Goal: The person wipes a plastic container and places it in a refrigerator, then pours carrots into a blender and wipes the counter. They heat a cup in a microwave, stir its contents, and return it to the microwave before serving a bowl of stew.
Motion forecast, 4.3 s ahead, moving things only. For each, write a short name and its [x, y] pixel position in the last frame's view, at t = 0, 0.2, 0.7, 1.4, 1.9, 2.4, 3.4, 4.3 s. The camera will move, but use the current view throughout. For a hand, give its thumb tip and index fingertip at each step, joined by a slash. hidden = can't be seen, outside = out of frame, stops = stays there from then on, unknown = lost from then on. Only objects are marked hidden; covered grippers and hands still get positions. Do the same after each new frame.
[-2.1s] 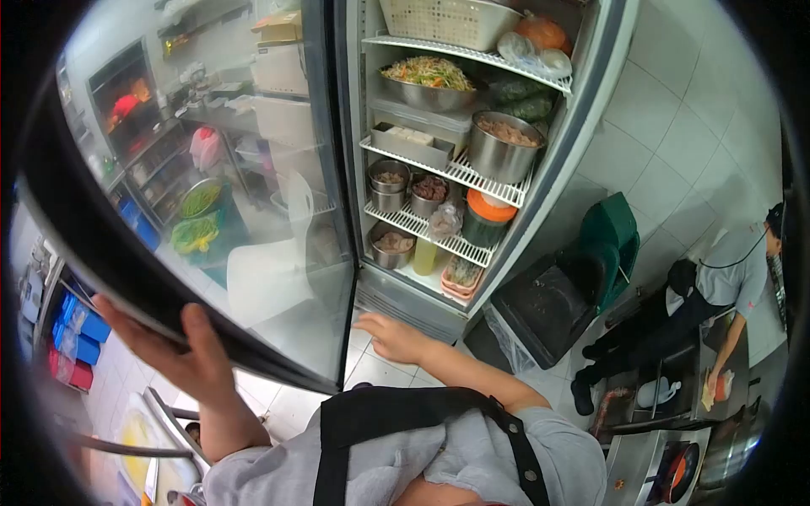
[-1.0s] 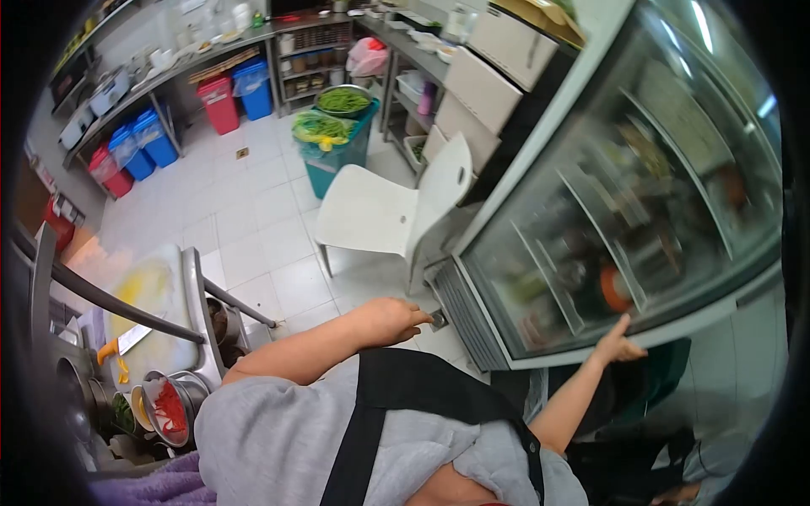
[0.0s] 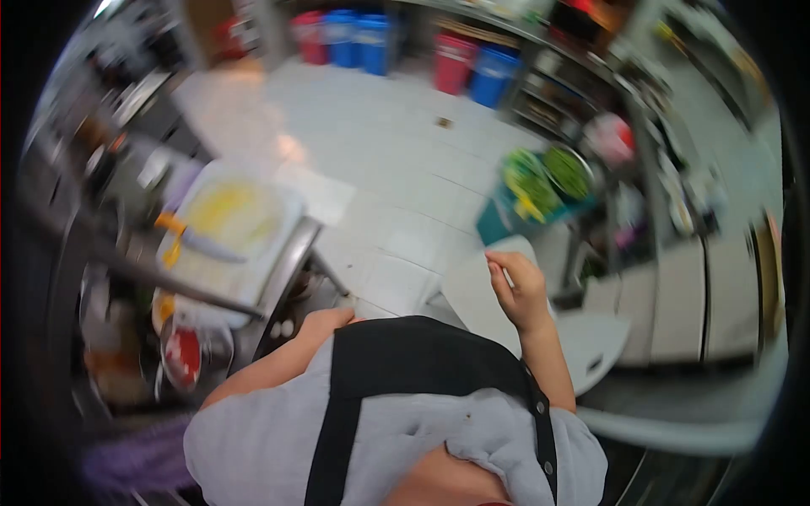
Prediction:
clear blender jar: hidden [127, 190] [127, 190] [127, 190] [127, 190] [127, 190] [127, 190] [116, 140]
black blender lid with foil cap: hidden [100, 167] [100, 167] [100, 167] [100, 167] [100, 167] [100, 167] [93, 123]
left hand: [361, 323]/[346, 324] [364, 300]/[350, 310] [326, 207]/[321, 217] [326, 123]/[323, 118] [207, 137]/[202, 135] [185, 196]/[171, 203] [138, 170]/[139, 184] [116, 122]/[123, 124]
right hand: [495, 266]/[493, 257] [408, 236]/[403, 231] [346, 182]/[339, 180] [343, 109]/[340, 111] [296, 82]/[294, 86] [250, 93]/[250, 100] [202, 103]/[204, 108] [142, 135]/[142, 139]

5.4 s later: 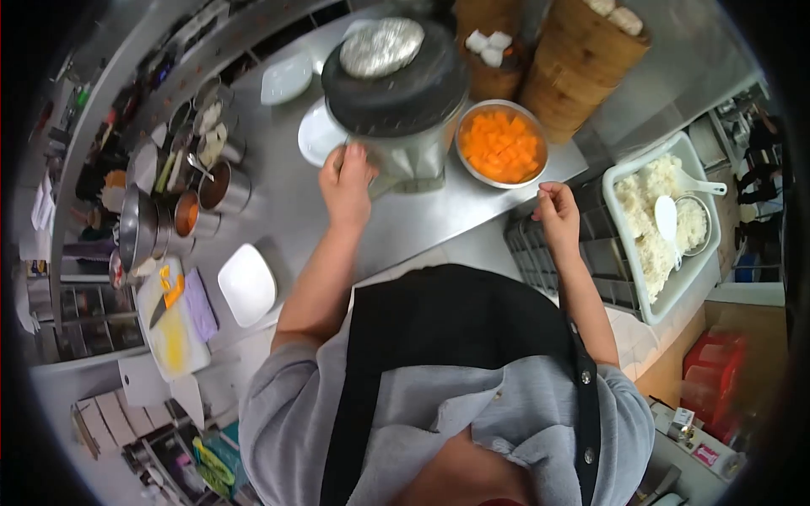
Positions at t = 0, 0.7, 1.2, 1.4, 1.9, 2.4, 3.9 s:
clear blender jar: [408, 149] [402, 152] [405, 152] [385, 106] stops
black blender lid with foil cap: [392, 73] [399, 102] [396, 70] [390, 67] [406, 62] [236, 141] [287, 218]
small steel bowl: [501, 144] [501, 144] [501, 144] [501, 144] [501, 144] [501, 144] [518, 166]
carrot chunks: [500, 145] [500, 145] [500, 145] [500, 145] [500, 145] [500, 145] [517, 168]
left hand: [351, 142]/[361, 162] [359, 142]/[361, 168] [359, 144]/[357, 145] [323, 112]/[281, 85] [409, 102]/[405, 7] [250, 169]/[193, 101] [486, 183]/[478, 174]
right hand: [538, 195]/[539, 188] [432, 253]/[431, 233] [488, 227]/[490, 220] [546, 203]/[547, 200] [545, 189]/[545, 186] [566, 178]/[565, 175] [561, 177]/[559, 167]

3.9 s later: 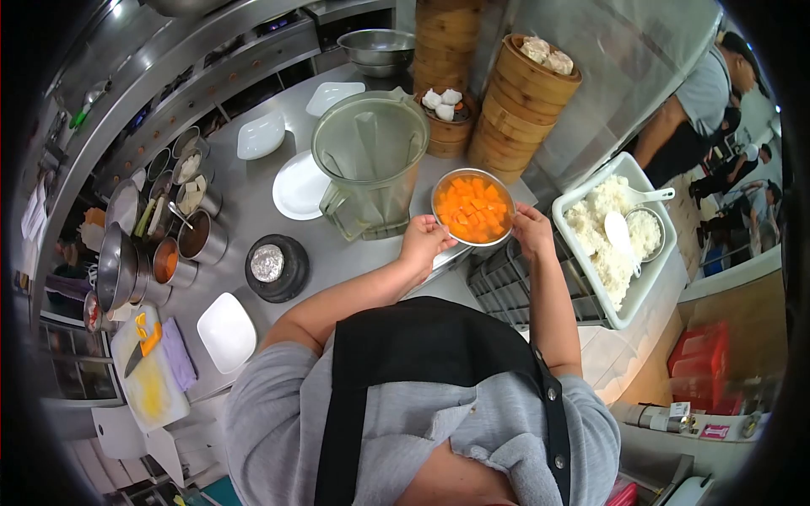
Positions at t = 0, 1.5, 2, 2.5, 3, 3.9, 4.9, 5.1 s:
clear blender jar: [370, 164] [370, 164] [370, 164] [370, 164] [370, 164] [370, 164] [370, 164] [410, 156]
small steel bowl: [473, 207] [438, 105] [435, 101] [435, 99] [451, 92] [391, 98] [407, 82] [521, 98]
carrot chunks: [472, 209] [441, 107] [435, 105] [435, 105] [438, 106] [388, 131] [379, 171] [407, 171]
left hand: [446, 225]/[438, 219] [355, 191]/[385, 141] [354, 188]/[387, 146] [356, 186]/[394, 151] [342, 195]/[384, 157] [244, 227]/[253, 173] [347, 194]/[349, 214] [383, 197]/[387, 208]
right hand: [512, 212]/[510, 204] [523, 76]/[509, 69] [520, 60]/[506, 56] [514, 46]/[501, 47] [489, 28]/[479, 33] [400, 36]/[403, 21] [441, 29]/[448, 13] [593, 91]/[594, 90]

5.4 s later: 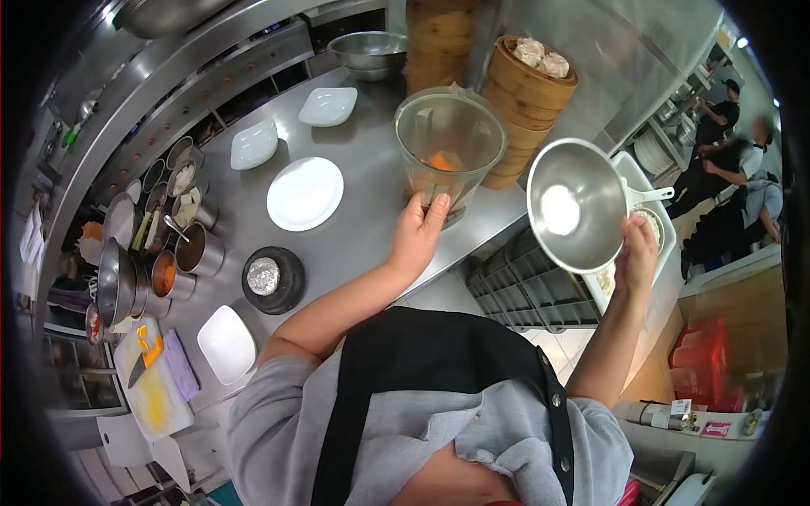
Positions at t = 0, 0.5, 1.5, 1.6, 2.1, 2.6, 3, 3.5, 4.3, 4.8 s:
clear blender jar: [448, 149] [465, 140] [465, 152] stops
black blender lid with foil cap: [272, 280] [272, 280] [319, 269] [348, 243] [395, 163] [392, 171] stops
small steel bowl: [577, 205] [551, 241] [555, 253] [553, 258] [557, 264] [533, 251] [384, 330] [220, 454] [155, 414] [148, 415]
carrot chunks: [443, 163] [448, 168] [453, 182] stops
small purple cloth: [180, 364] [180, 364] [180, 364] [180, 364] [180, 364] [180, 364] [180, 364] [180, 364] [167, 394] [141, 397]
left hand: [444, 198]/[445, 204] [501, 181]/[494, 192] [341, 294]/[303, 264] [368, 272]/[332, 238] [412, 192]/[386, 151] [404, 280]/[400, 274] [314, 344]/[324, 329] [206, 471]/[216, 474] [153, 434]/[162, 439] [145, 427]/[146, 431]
right hand: [628, 220]/[627, 214] [597, 235]/[595, 232] [594, 234]/[591, 231] [594, 239]/[591, 235] [602, 249]/[599, 246] [584, 224]/[582, 217] [428, 283]/[426, 275] [192, 425]/[194, 418] [166, 390]/[155, 375] [151, 411]/[144, 407]

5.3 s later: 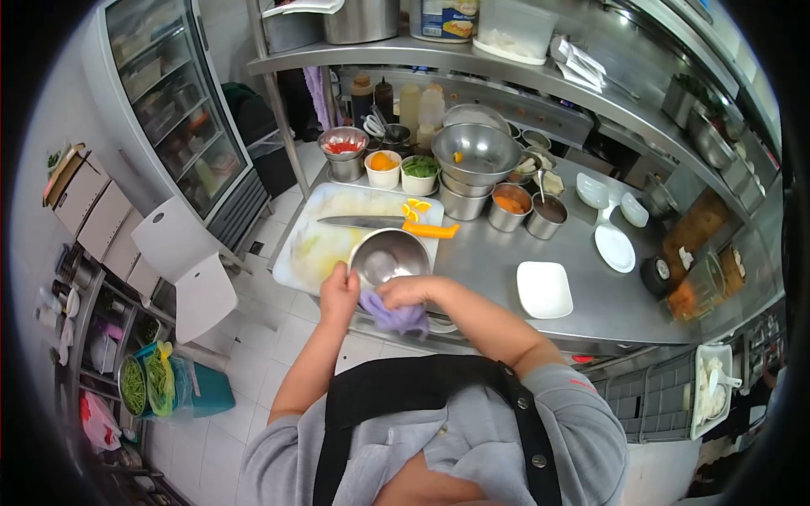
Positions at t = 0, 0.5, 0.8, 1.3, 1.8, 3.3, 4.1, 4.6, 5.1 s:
small steel bowl: [390, 262] [441, 232] [469, 259] [388, 203] [501, 241] hidden hidden hidden hidden
small purple cloth: [395, 314] [487, 270] [508, 268] [443, 273] [437, 280] stops
left hand: [350, 270]/[343, 276] [427, 267]/[426, 261] [444, 258]/[444, 248] [361, 225]/[359, 229] [454, 239]/[451, 240] [288, 45]/[258, 26] [319, 16]/[280, 0] [308, 13]/[264, 7] [235, 25]/[252, 25]
right hand: [388, 311]/[381, 305] [478, 275]/[510, 236] [510, 233]/[478, 228] [470, 268]/[486, 255] [516, 295]/[535, 256] [487, 281]/[479, 272] [438, 278]/[434, 270] [470, 284]/[466, 276] [334, 157]/[327, 119]

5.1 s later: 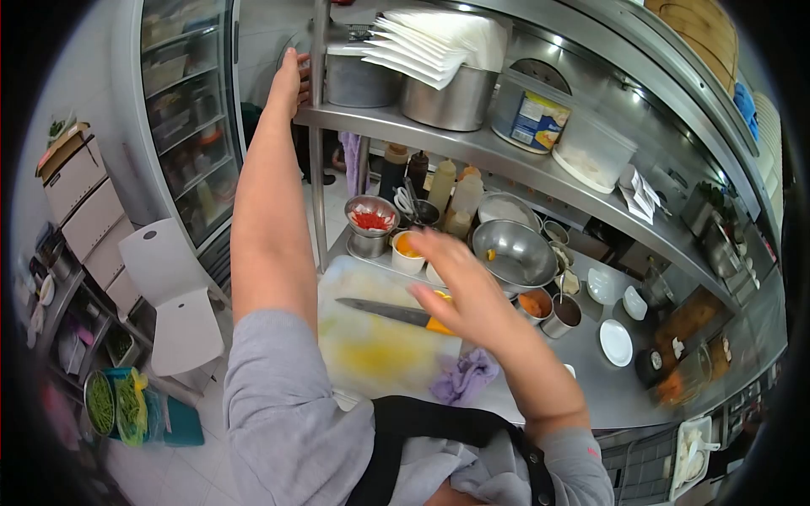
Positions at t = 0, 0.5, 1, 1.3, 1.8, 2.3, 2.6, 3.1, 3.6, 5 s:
plastic tub of dark seaweed: [358, 78] [354, 77] [335, 69] [320, 72] [272, 76] [336, 280] [401, 324] [417, 349] [416, 345] [337, 106]
round white plastic lid: [352, 49] [351, 47] [335, 42] [317, 48] [256, 58] [367, 266] [443, 323] [519, 329] [454, 370] [352, 151]
left hand: [291, 51]/[307, 57] [302, 43]/[337, 59] [289, 56]/[328, 63] [272, 78]/[314, 75] [228, 89]/[251, 72] [303, 279]/[323, 248] [391, 327]/[382, 282] [381, 336]/[421, 324] [371, 342]/[405, 335] [343, 134]/[286, 108]
right hand: [418, 288]/[417, 239] [338, 132]/[361, 80] [319, 128]/[332, 66] [317, 127]/[331, 68] [323, 122]/[336, 77] [357, 311]/[377, 238] [429, 359]/[445, 273] [544, 351]/[510, 285] [470, 337]/[446, 329] [482, 340]/[458, 331]

